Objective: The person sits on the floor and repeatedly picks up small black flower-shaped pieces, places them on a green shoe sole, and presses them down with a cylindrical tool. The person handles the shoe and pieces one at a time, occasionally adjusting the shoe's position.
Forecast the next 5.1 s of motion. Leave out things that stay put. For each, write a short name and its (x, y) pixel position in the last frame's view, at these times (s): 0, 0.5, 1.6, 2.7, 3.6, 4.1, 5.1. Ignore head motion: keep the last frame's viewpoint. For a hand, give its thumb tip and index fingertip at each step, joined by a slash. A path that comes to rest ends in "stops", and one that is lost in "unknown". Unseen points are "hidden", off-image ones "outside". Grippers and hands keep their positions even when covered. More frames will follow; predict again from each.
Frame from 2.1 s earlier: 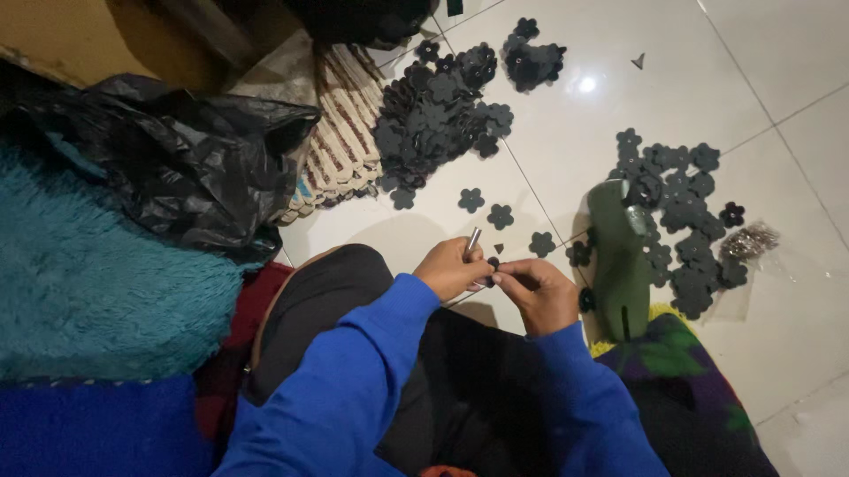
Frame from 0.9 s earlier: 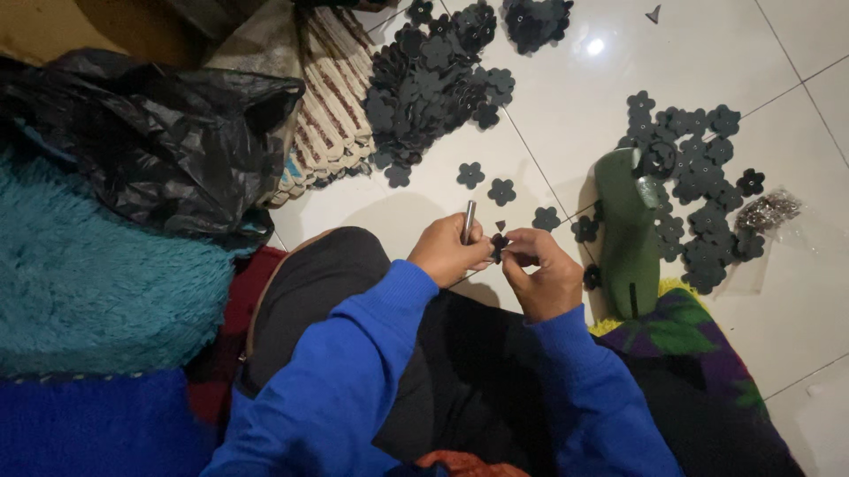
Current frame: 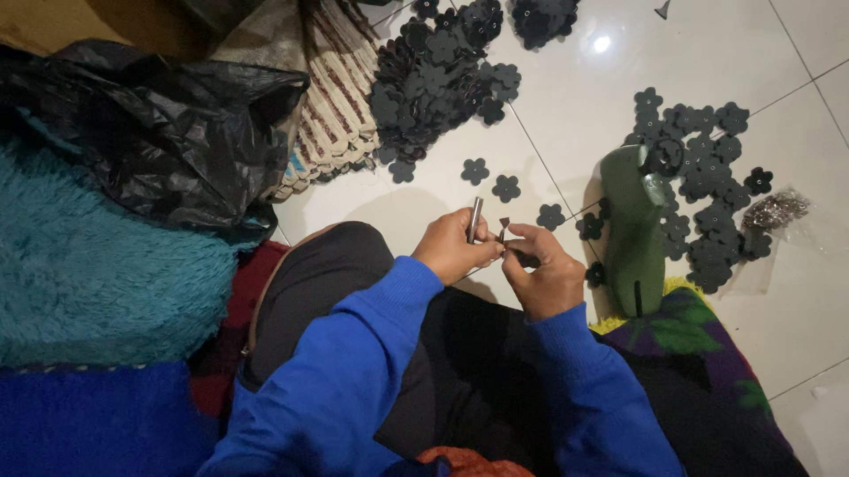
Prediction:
green shoe last: (633, 229) (633, 229) (633, 229) (694, 208) (712, 242) (709, 243) (705, 245)
cylindrical metal punch: (475, 220) (472, 217) (473, 219) (465, 176) (483, 187) (495, 186) (494, 186)
black flower piece: (501, 241) (503, 244) (498, 241) hidden (474, 204) stops
left hand: (499, 247)/(481, 240) (504, 237)/(476, 235) (491, 242)/(474, 237) (494, 189)/(482, 177) (507, 192)/(490, 173) (517, 199)/(506, 182) (517, 199)/(508, 183)
right hand: (505, 251)/(515, 226) (505, 252)/(517, 226) (509, 251)/(523, 225) (637, 229)/(679, 231) (696, 266)/(658, 243) (697, 269)/(664, 250) (689, 268)/(664, 252)

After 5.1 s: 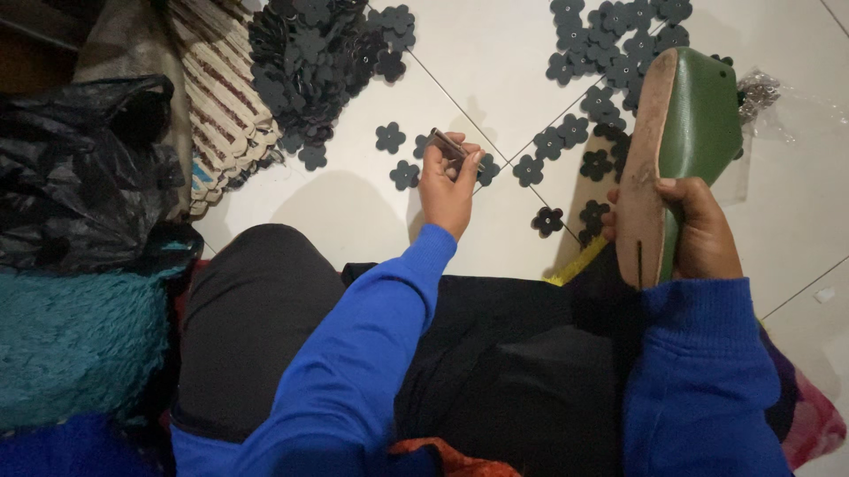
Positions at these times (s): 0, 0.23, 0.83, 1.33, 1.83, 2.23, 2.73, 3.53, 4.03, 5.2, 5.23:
green shoe last: (675, 159) (675, 161) (618, 148) (557, 173) (540, 172) (558, 166) (637, 128) (640, 134) (628, 140) (610, 141) (604, 141)
cylindrical metal punch: (448, 146) (453, 147) (476, 156) (484, 159) (492, 162) (498, 165) (452, 133) (420, 130) (416, 131) (442, 140) (444, 140)
black flower piece: (424, 147) (424, 147) (424, 147) (424, 147) (424, 147) (424, 147) (424, 147) (424, 147) (424, 147) (446, 151) (447, 151)
left hand: (476, 154)/(463, 139) (477, 157)/(466, 142) (488, 160)/(480, 143) (505, 163)/(506, 146) (503, 167)/(499, 147) (505, 164)/(502, 150) (474, 141)/(466, 134) (447, 138)/(433, 127) (443, 137)/(429, 126) (458, 143)/(445, 128) (460, 143)/(446, 127)
right hand: (667, 188)/(643, 175) (665, 188)/(640, 174) (593, 211)/(640, 167) (563, 246)/(603, 159) (548, 243)/(587, 162) (545, 228)/(606, 153) (596, 197)/(649, 149) (604, 190)/(637, 162) (601, 197)/(634, 168) (588, 201)/(626, 159) (585, 202)/(624, 158)

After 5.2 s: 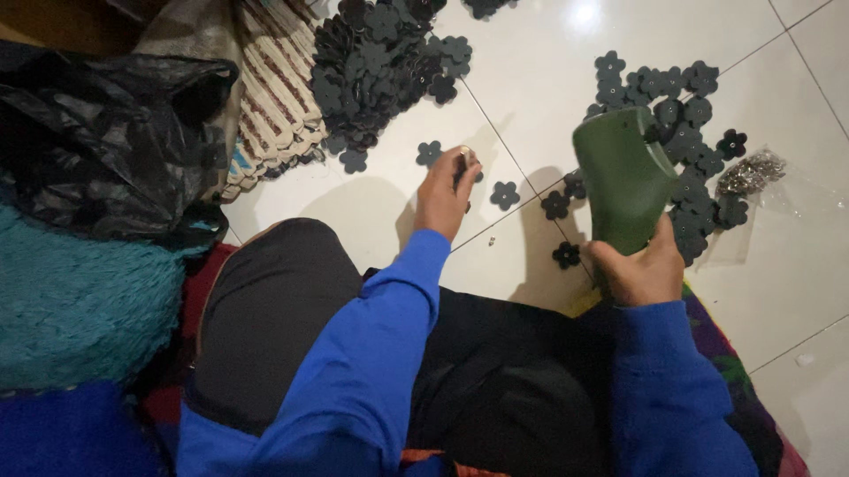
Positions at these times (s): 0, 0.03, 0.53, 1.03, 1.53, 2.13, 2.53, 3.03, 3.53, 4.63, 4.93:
green shoe last: (622, 189) (617, 188) (580, 202) (589, 205) (551, 198) (600, 187) (600, 187) (600, 188) (599, 189) (595, 192) (516, 213)
cylindrical metal punch: (463, 163) (464, 163) (490, 179) (493, 180) (488, 189) (411, 168) (409, 179) (412, 178) (410, 177) (465, 193) (465, 193)
black flower piece: (474, 174) (475, 174) hidden hidden hidden (488, 184) stops
left hand: (478, 168)/(467, 152) (480, 169)/(469, 151) (499, 183)/(494, 164) (497, 184)/(495, 169) (499, 186)/(497, 172) (436, 167)/(428, 162) (435, 180)/(422, 172) (439, 178)/(424, 170) (438, 178)/(424, 171) (478, 190)/(472, 178) (469, 192)/(470, 171)
right hand: (594, 241)/(633, 208) (591, 242)/(631, 207) (547, 269)/(598, 208) (542, 270)/(563, 224) (534, 266)/(586, 195) (574, 243)/(609, 205) (573, 242)/(613, 210) (575, 246)/(612, 214) (572, 247)/(612, 210) (561, 269)/(620, 210) (520, 283)/(552, 207)

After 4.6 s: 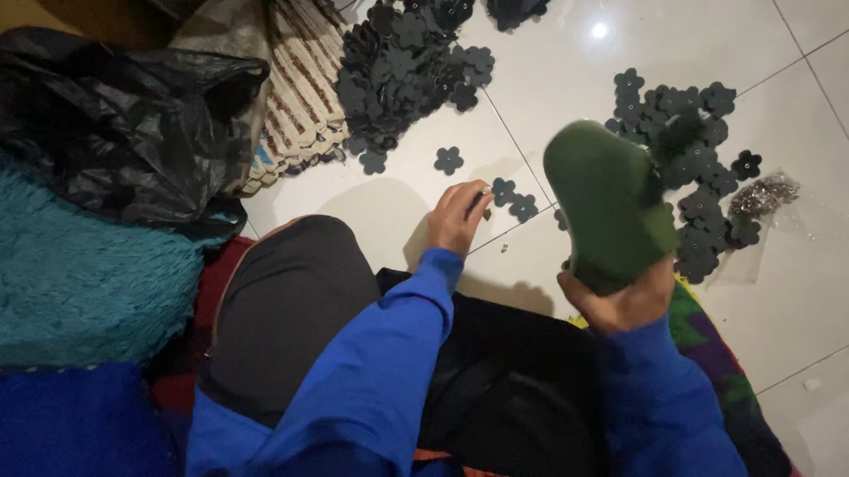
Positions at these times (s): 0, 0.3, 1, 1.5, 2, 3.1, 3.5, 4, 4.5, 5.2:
green shoe last: (608, 205) (527, 223) (548, 221) (581, 198) (610, 196) (604, 199) (603, 201) (599, 203) (595, 205) (623, 230)
cylindrical metal punch: (476, 200) (477, 200) (477, 200) (462, 196) (448, 180) (423, 169) (430, 175) (431, 176) (438, 177) (463, 198)
black flower piece: (448, 160) (448, 160) (448, 160) (448, 160) (448, 160) (464, 200) stops
left hand: (489, 197)/(484, 186) (480, 200)/(482, 179) (487, 199)/(484, 183) (479, 191)/(471, 181) (473, 185)/(460, 179) (454, 173)/(441, 165) (460, 180)/(446, 170) (460, 181)/(446, 172) (463, 186)/(450, 176) (481, 197)/(468, 185)
right hand: (569, 279)/(631, 224) (527, 291)/(563, 218) (537, 289)/(585, 214) (547, 261)/(595, 215) (578, 242)/(606, 219) (576, 245)/(607, 226) (577, 249)/(606, 227) (574, 250)/(601, 228) (570, 254)/(595, 229) (539, 293)/(570, 241)

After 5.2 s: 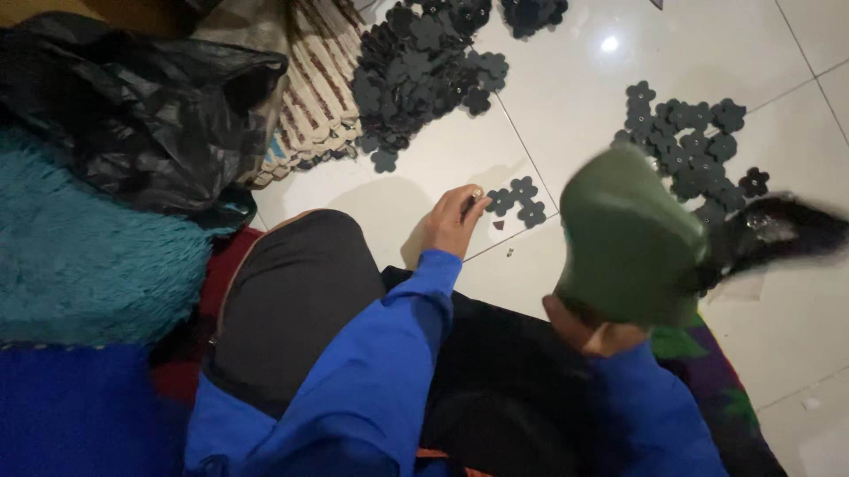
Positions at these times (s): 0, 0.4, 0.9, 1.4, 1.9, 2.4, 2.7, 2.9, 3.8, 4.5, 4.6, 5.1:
green shoe last: (629, 241) (564, 224) (546, 231) (540, 212) (588, 226) (601, 245) (582, 255) (596, 250) (585, 215) (557, 225) (542, 227) (531, 232)
cylindrical metal punch: (470, 203) (471, 203) (473, 206) (469, 203) (421, 191) (453, 181) (464, 181) (470, 181) stops
left hand: (487, 202)/(475, 190) (484, 203)/(477, 193) (482, 206)/(478, 190) (482, 202)/(474, 192) (438, 185)/(435, 181) (455, 195)/(443, 175) (466, 194)/(455, 171) (471, 198)/(461, 174) (479, 202)/(469, 179) (475, 186)/(462, 168) stops
right hand: (541, 299)/(575, 249) (535, 290)/(590, 231) (520, 301)/(579, 230) (514, 282)/(565, 219) (579, 290)/(629, 227) (598, 308)/(644, 232) (586, 319)/(620, 245) (598, 309)/(638, 245) (575, 274)/(626, 208) (554, 285)/(599, 217) (540, 288)/(581, 217) (541, 294)/(572, 225)

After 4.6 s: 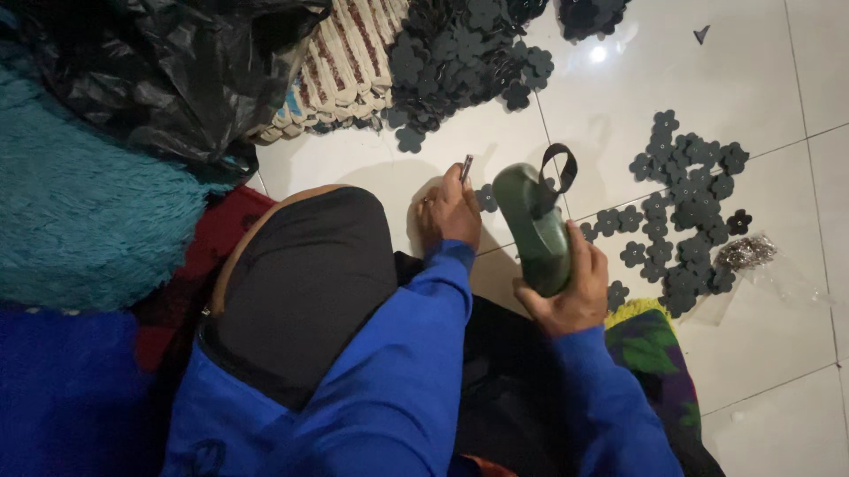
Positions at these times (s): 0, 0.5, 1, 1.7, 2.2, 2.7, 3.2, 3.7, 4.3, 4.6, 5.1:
green shoe last: (533, 228) (518, 230) (679, 235) (621, 228) (620, 228) (618, 229) (623, 229) (621, 235) (625, 235) (622, 239) (616, 240)
cylindrical metal punch: (466, 170) (470, 170) (482, 184) (464, 200) (445, 158) (448, 167) (467, 181) (545, 193) (454, 87) (456, 57) (472, 77)
black flower piece: (487, 197) (488, 196) (489, 194) (486, 193) (485, 173) (488, 173) (503, 196) hidden hidden hidden hidden
left hand: (469, 179)/(460, 161) (471, 177)/(464, 155) (494, 193)/(484, 174) (474, 191)/(455, 189) (458, 157)/(451, 169) (459, 166)/(452, 168) (482, 199)/(472, 172) (542, 208)/(548, 180) (475, 99)/(454, 100) (467, 83)/(450, 63) (466, 100)/(458, 81)
right hand: (521, 286)/(573, 225) (516, 290)/(559, 230) (611, 273)/(628, 263) (601, 245)/(577, 249) (599, 246)/(577, 248) (597, 245)/(576, 248) (599, 248)/(579, 248) (599, 253)/(580, 252) (606, 249)/(581, 250) (600, 252)/(576, 257) (595, 254)/(573, 258)

